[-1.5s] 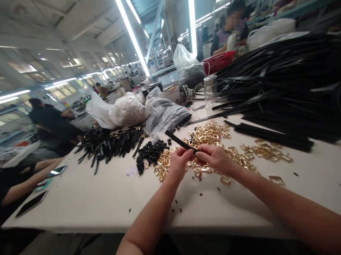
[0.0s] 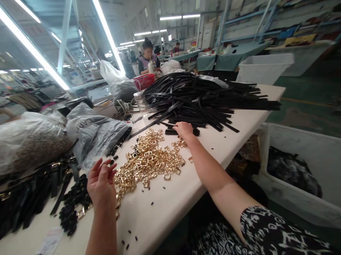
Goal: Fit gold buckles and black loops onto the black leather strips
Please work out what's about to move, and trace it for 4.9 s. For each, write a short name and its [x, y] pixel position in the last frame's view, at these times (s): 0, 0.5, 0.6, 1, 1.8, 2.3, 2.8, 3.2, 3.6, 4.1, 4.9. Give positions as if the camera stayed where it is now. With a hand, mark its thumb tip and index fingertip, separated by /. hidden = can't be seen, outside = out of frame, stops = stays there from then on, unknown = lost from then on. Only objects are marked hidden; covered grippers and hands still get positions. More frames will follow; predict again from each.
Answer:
black leather strip: hidden [165, 123] [154, 133] [139, 160] [141, 160] [145, 160] [143, 160] [141, 162] [140, 164] [147, 150] [145, 158]
small black loop: hidden hidden hidden hidden hidden hidden hidden hidden hidden [108, 166] [133, 162]
left hand: [108, 166]/[102, 161] [116, 164]/[112, 159] [120, 162]/[116, 158] [124, 164]/[121, 160] [130, 163]/[125, 157] [135, 167]/[135, 165] [121, 165]/[125, 167] [129, 164]/[131, 167] [131, 164]/[134, 168] [109, 167]/[109, 168] [133, 164]/[130, 165]
right hand: [173, 127]/[175, 129] [169, 125]/[168, 126] [158, 132]/[158, 136] [145, 157]/[146, 161] [136, 166]/[135, 161] [140, 163]/[141, 164] [140, 162]/[141, 162] [136, 166]/[135, 162] [138, 164]/[142, 166] [146, 149]/[149, 152] [140, 159]/[142, 160]

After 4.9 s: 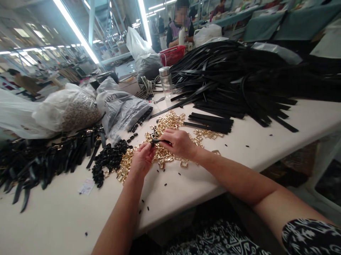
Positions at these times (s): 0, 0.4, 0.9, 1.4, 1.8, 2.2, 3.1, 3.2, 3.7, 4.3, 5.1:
black leather strip: [165, 142] [162, 144] [164, 144] [165, 145] [162, 146] [161, 145] [166, 148] [167, 142] [168, 136] [162, 149] [163, 141]
gold buckle: hidden hidden hidden hidden hidden hidden hidden hidden [157, 156] [148, 148] [152, 144]
left hand: [152, 145]/[149, 145] [151, 145]/[148, 143] [154, 148]/[150, 146] [153, 148]/[151, 145] [155, 149]/[154, 144] [156, 148]/[153, 146] [161, 156]/[157, 156] [163, 164]/[161, 162] [161, 158]/[159, 155] [146, 143]/[143, 143] [150, 146]/[149, 143]
right hand: [159, 142]/[162, 143] [159, 144]/[161, 145] [160, 146]/[161, 147] [158, 148]/[160, 149] [159, 146]/[164, 148] [156, 147]/[152, 135] [164, 148]/[165, 149] [165, 143]/[166, 145] [165, 136]/[165, 138] [159, 149]/[161, 151] [158, 144]/[162, 146]

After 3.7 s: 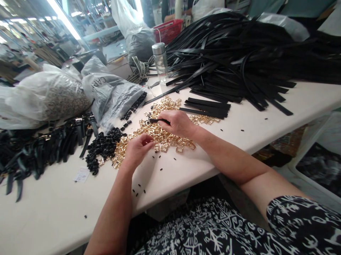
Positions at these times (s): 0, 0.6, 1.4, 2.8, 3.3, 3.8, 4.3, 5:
black leather strip: [163, 121] [157, 134] [158, 127] [157, 131] [159, 134] [155, 131] [156, 134] [157, 136]
gold buckle: [152, 142] [143, 134] [147, 129] [148, 131] [151, 133] [148, 132] [148, 136] [151, 138]
left hand: [157, 144]/[154, 142] [139, 128]/[136, 129] [144, 132]/[143, 129] [146, 134]/[142, 133] [150, 138]/[146, 135] [145, 132]/[142, 131] [147, 133]/[145, 136] [149, 137]/[148, 137]
right hand: [160, 121]/[160, 124] [154, 135]/[156, 137] [153, 130]/[157, 132] [153, 132]/[152, 133] [153, 134]/[153, 136] [154, 133]/[156, 136] [155, 138]/[154, 140] [159, 139]/[156, 141]

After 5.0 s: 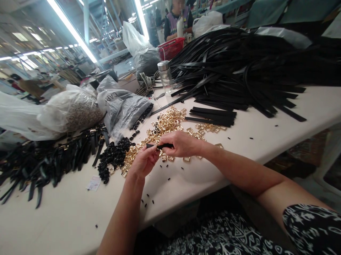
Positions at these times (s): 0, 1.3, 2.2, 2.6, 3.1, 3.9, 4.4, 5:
black leather strip: [164, 145] [160, 143] [157, 143] [158, 144] [165, 145] [155, 131] [153, 120] [152, 126]
left hand: [156, 147]/[155, 146] [152, 144]/[150, 144] [157, 144]/[153, 144] [157, 146]/[157, 142] [163, 151]/[161, 148] [159, 144]/[159, 143] [131, 141]/[132, 139] [132, 143]/[134, 144]
right hand: [166, 148]/[163, 151] [165, 143]/[167, 147] [161, 145]/[163, 147] [160, 143]/[165, 145] [162, 138]/[166, 141] [155, 145]/[151, 141] [160, 133]/[161, 136] [159, 137]/[163, 140]

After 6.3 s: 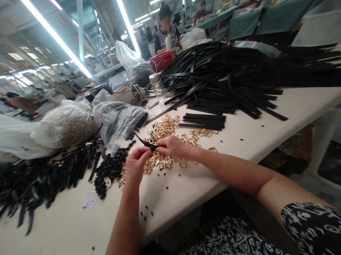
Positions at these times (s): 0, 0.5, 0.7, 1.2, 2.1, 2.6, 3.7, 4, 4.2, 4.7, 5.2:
black leather strip: [146, 143] [146, 144] [146, 144] [147, 144] [146, 141] [147, 142] [144, 142] [142, 141] [141, 143] [141, 145] [138, 150]
left hand: [151, 152]/[149, 150] [153, 154]/[151, 149] [152, 153]/[151, 148] [151, 150]/[149, 148] [150, 149]/[147, 146] [155, 151]/[151, 149] [148, 148]/[150, 149] [148, 148]/[146, 151] [139, 146]/[142, 147] [145, 147]/[145, 150] [151, 149]/[149, 147]
right hand: [156, 150]/[160, 153] [157, 150]/[160, 152] [157, 150]/[161, 152] [157, 150]/[160, 152] [154, 151]/[154, 154] [159, 152]/[155, 156] [154, 151]/[153, 153] [155, 148]/[156, 150] [156, 149]/[156, 150] [156, 150]/[157, 152] [154, 153]/[153, 150]

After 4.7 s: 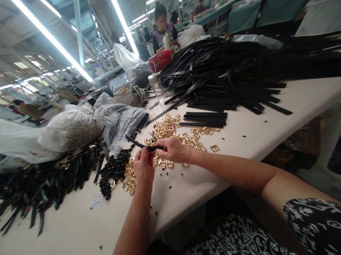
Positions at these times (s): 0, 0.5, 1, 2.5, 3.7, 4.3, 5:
black leather strip: [142, 146] [140, 151] [141, 152] [143, 147] [142, 146] [144, 149] [134, 148]
gold buckle: hidden hidden hidden hidden [156, 148] [165, 149] [151, 144]
left hand: [146, 148]/[147, 151] [152, 149]/[150, 148] [153, 149]/[151, 149] [150, 147]/[148, 147] [153, 149]/[152, 146] [152, 147]/[150, 147] [139, 146]/[140, 146]
right hand: [157, 151]/[159, 153] [156, 153]/[155, 150] [158, 155]/[157, 151] [156, 149]/[160, 152] [155, 150]/[160, 152] [158, 149]/[162, 151] [156, 146]/[155, 141]

